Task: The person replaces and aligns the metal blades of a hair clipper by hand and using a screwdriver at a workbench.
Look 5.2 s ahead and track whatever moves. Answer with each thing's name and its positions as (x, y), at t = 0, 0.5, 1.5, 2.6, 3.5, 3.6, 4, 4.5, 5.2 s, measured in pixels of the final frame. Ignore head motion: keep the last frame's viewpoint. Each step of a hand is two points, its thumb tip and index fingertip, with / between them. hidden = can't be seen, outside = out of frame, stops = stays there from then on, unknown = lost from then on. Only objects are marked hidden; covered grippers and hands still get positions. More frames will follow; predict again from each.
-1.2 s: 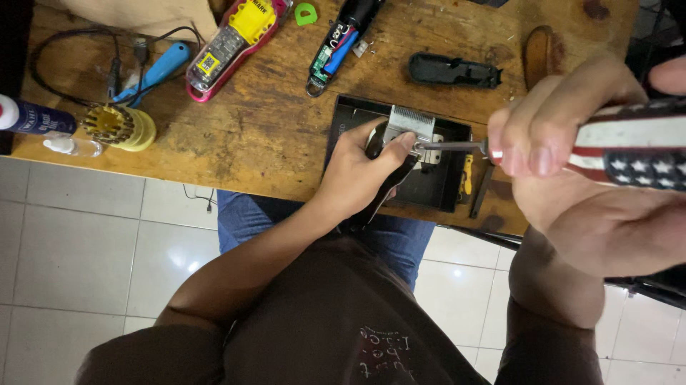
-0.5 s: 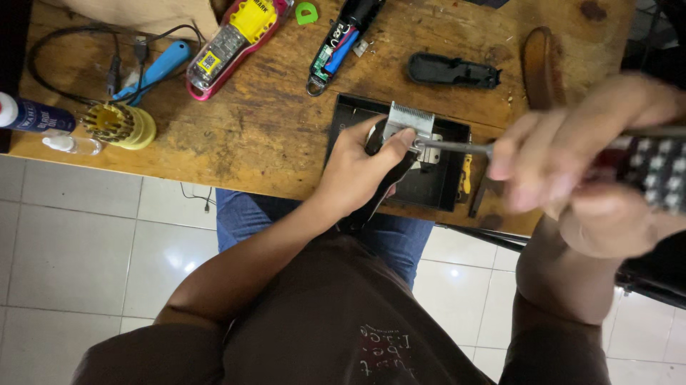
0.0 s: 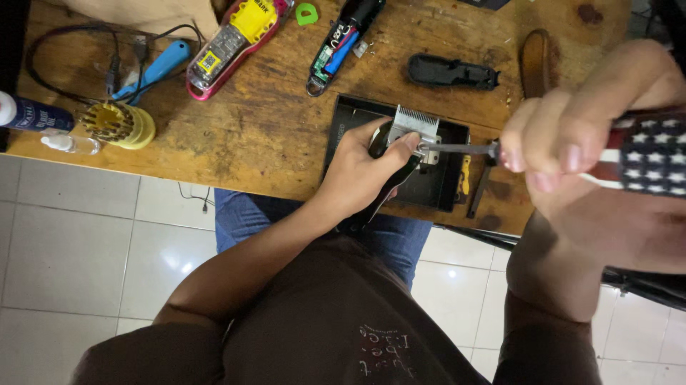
screwdriver with American flag handle: (590, 152) (574, 160) (579, 142) (582, 167) (589, 163) (595, 168) (581, 175) (580, 171) (581, 156)
right hand: (635, 167)/(586, 159) (660, 228)/(581, 148) (648, 202)/(579, 136) (571, 184)/(572, 143) (621, 209)/(616, 154) (612, 210)/(623, 151) (630, 219)/(600, 146) (649, 221)/(630, 149) outside/(664, 182)

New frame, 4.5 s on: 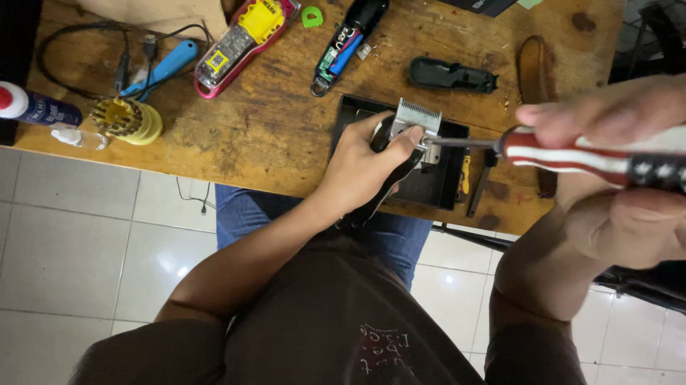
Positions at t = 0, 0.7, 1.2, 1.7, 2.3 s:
black hair clipper with metal blade: (394, 164) (390, 161) (390, 154) (382, 141) (335, 182)
screwdriver with American flag handle: (573, 153) (573, 147) (582, 148) (553, 135) (549, 113)
left hand: (420, 134)/(422, 141) (414, 128)/(419, 136) (408, 122)/(414, 128) (394, 108)/(406, 115) (337, 138)/(348, 162)
right hand: (638, 196)/(618, 130) outside/(651, 168) (678, 170)/(631, 162) (561, 118)/(546, 134) (533, 122)/(550, 102)

